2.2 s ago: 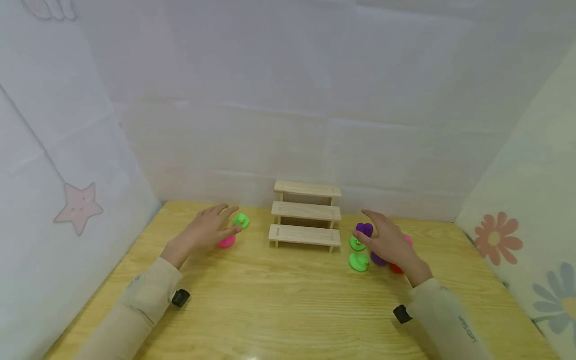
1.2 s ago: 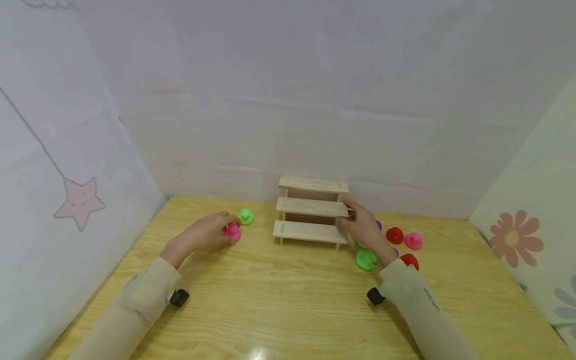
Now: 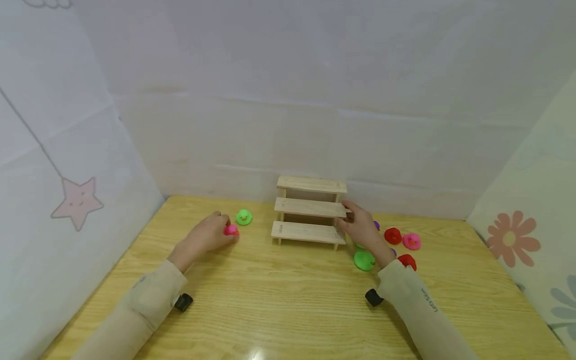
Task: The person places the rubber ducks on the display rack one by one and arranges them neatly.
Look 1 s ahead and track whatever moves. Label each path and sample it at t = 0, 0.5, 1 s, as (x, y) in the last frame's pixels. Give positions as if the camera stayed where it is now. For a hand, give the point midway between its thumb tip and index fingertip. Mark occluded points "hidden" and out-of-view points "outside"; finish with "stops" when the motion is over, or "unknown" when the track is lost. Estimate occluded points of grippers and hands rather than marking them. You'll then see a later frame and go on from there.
pink rubber duck: (231, 230) (235, 221) (266, 196)
left hand: (224, 234) (230, 224) (263, 198)

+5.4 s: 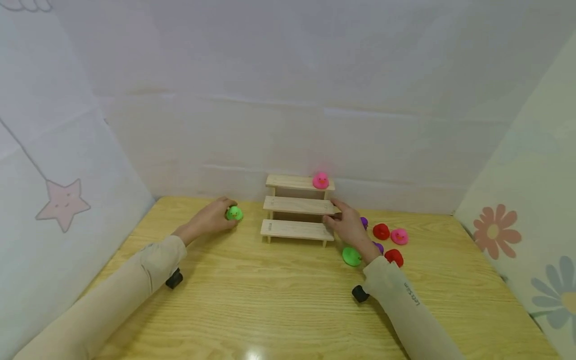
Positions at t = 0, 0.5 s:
green rubber duck: (234, 213) (251, 187)
left hand: (230, 212) (248, 187)

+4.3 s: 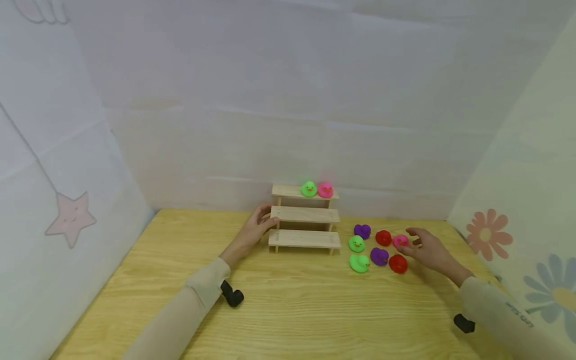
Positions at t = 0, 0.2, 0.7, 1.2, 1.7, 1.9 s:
pink rubber duck: (400, 241) (400, 241) (400, 242) (402, 241) (389, 215) (374, 205)
right hand: (394, 239) (394, 242) (394, 245) (396, 242) (381, 219) (367, 209)

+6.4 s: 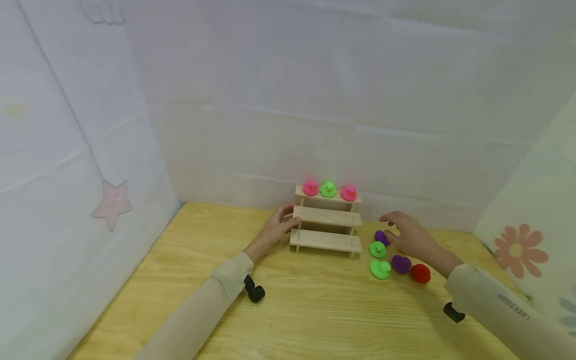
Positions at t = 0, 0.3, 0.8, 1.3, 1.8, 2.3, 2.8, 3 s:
red rubber duck: hidden (405, 244) (405, 245) (405, 244) (405, 245) (407, 239) (390, 228) (380, 223)
right hand: (374, 227) (393, 240) (399, 248) (399, 248) (400, 249) (400, 243) (384, 230) (374, 226)

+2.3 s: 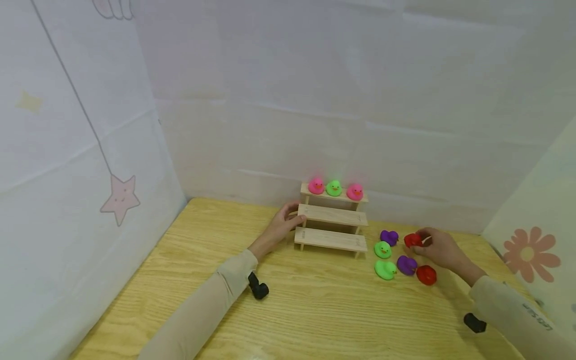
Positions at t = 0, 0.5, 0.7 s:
red rubber duck: (413, 240) (397, 228) (386, 223)
right hand: (406, 244) (390, 230) (379, 226)

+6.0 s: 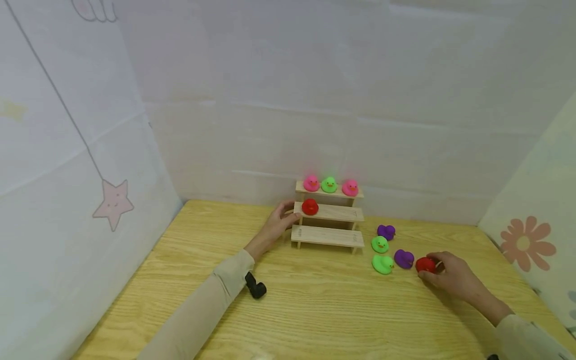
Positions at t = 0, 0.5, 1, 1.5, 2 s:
red rubber duck: (425, 265) (422, 253) (398, 238) (360, 225) (337, 212)
right hand: (416, 267) (412, 254) (388, 239) (352, 225) (327, 214)

